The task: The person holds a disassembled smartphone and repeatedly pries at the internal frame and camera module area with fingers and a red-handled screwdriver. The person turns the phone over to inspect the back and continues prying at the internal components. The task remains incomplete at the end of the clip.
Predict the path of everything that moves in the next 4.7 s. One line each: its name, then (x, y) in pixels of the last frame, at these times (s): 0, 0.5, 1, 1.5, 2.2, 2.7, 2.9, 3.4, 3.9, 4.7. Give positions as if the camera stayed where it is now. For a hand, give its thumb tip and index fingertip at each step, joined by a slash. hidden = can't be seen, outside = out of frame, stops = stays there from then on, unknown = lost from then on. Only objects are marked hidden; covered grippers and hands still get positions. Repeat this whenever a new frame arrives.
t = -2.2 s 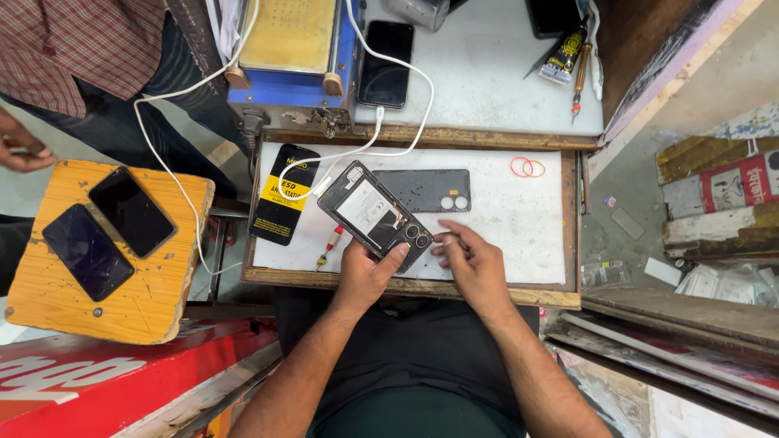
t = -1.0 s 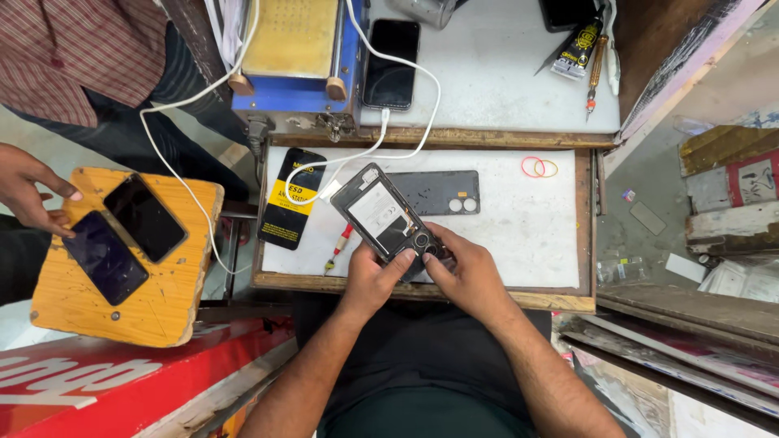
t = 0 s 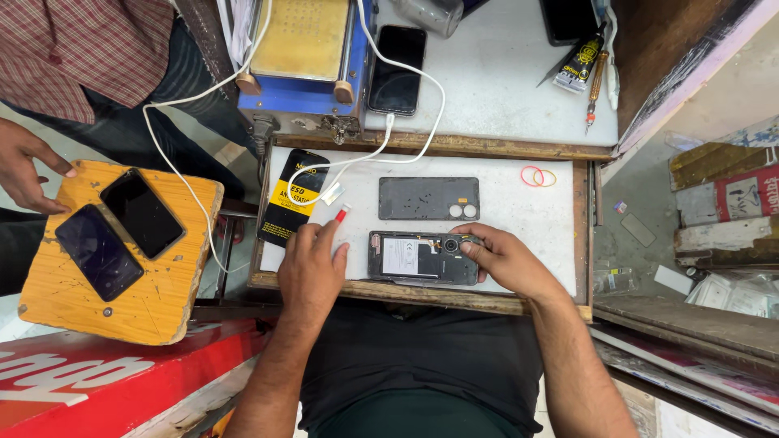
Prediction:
red-handled screwdriver: (336, 223) (335, 228) (337, 231) (337, 233) (339, 237) (339, 238) (339, 238) (319, 240) (347, 243) (335, 223)
left hand: (346, 249)/(334, 224) (337, 241)/(330, 221) (337, 240)/(331, 225) (337, 242)/(331, 227) (339, 245)/(333, 230) (340, 246)/(334, 231) (341, 246)/(334, 230) (331, 238)/(317, 225) (351, 246)/(350, 230) (341, 230)/(334, 205)
right hand: (461, 247)/(450, 238) (477, 248)/(475, 229) (504, 197)/(498, 184) (472, 69)/(467, 44) (469, 42)/outside (473, 38)/outside (466, 36)/outside (489, 117)/(479, 108) (483, 257)/(479, 234) (471, 266)/(472, 231)

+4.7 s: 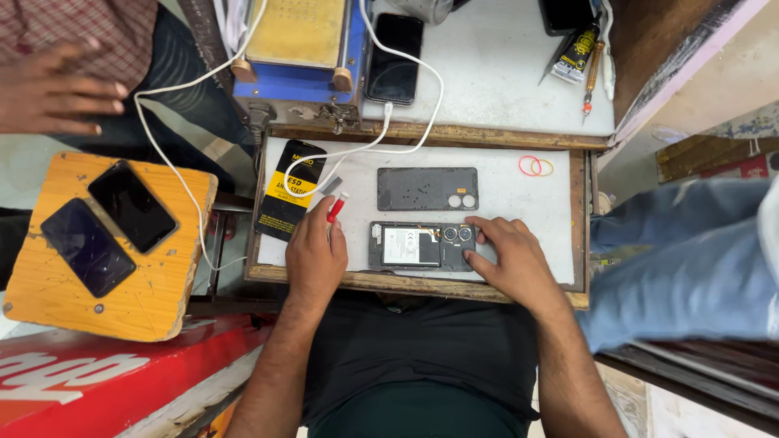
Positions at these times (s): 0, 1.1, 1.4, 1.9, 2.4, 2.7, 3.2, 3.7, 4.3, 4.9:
red-handled screwdriver: (332, 215) (447, 287) (444, 288) (448, 286) (453, 282) (455, 280) (451, 286) (451, 286) (446, 278) (445, 284)
left hand: (338, 223)/(330, 198) (452, 279)/(451, 269) (447, 279)/(446, 274) (452, 281)/(450, 275) (455, 288)/(454, 283) (459, 284)/(457, 280) (453, 284)/(452, 280) (458, 276)/(453, 273) stops
right hand: (469, 257)/(469, 222) (465, 245)/(460, 230) (463, 244)/(459, 229) (463, 244)/(461, 229) (466, 244)/(462, 232) (466, 244)/(460, 232) (464, 244)/(459, 231) (464, 247)/(461, 234) (527, 317)/(515, 306) (547, 291)/(537, 283)

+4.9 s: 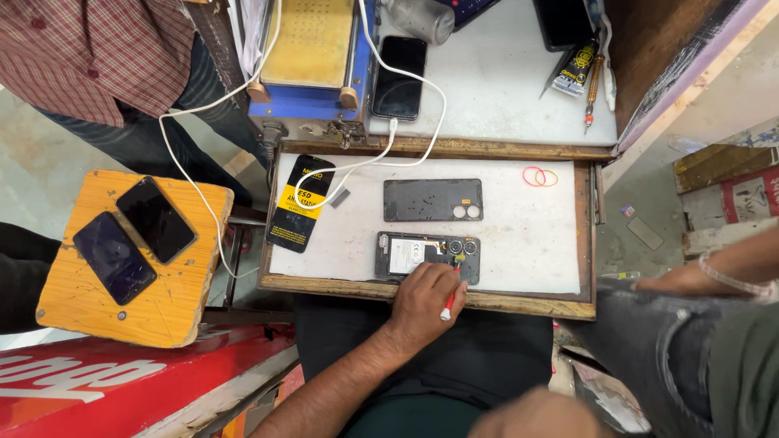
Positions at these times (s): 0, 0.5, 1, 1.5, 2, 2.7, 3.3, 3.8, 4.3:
disassembled smartphone with exposed battery: (427, 258) (426, 260) (428, 260) (432, 255) (426, 259) (429, 259) (446, 249) (448, 247) (438, 253)
red-handled screwdriver: (452, 294) (450, 296) (453, 292) (442, 282) (323, 255) (317, 239) stops
left hand: (463, 285)/(456, 281) (459, 284)/(453, 283) (461, 281)/(455, 279) (456, 273)/(447, 261) (340, 248)/(321, 221) (406, 287)/(396, 239) (409, 265)/(401, 252) (403, 257)/(394, 246) (385, 239)/(395, 239)
right hand: (558, 303)/(548, 295) (474, 256)/(468, 238) (475, 258)/(469, 238) (471, 252)/(470, 236) (467, 253)/(465, 242) (460, 284)/(463, 242) (495, 245)/(505, 224) (499, 248)/(516, 228) (508, 227)/(485, 222)

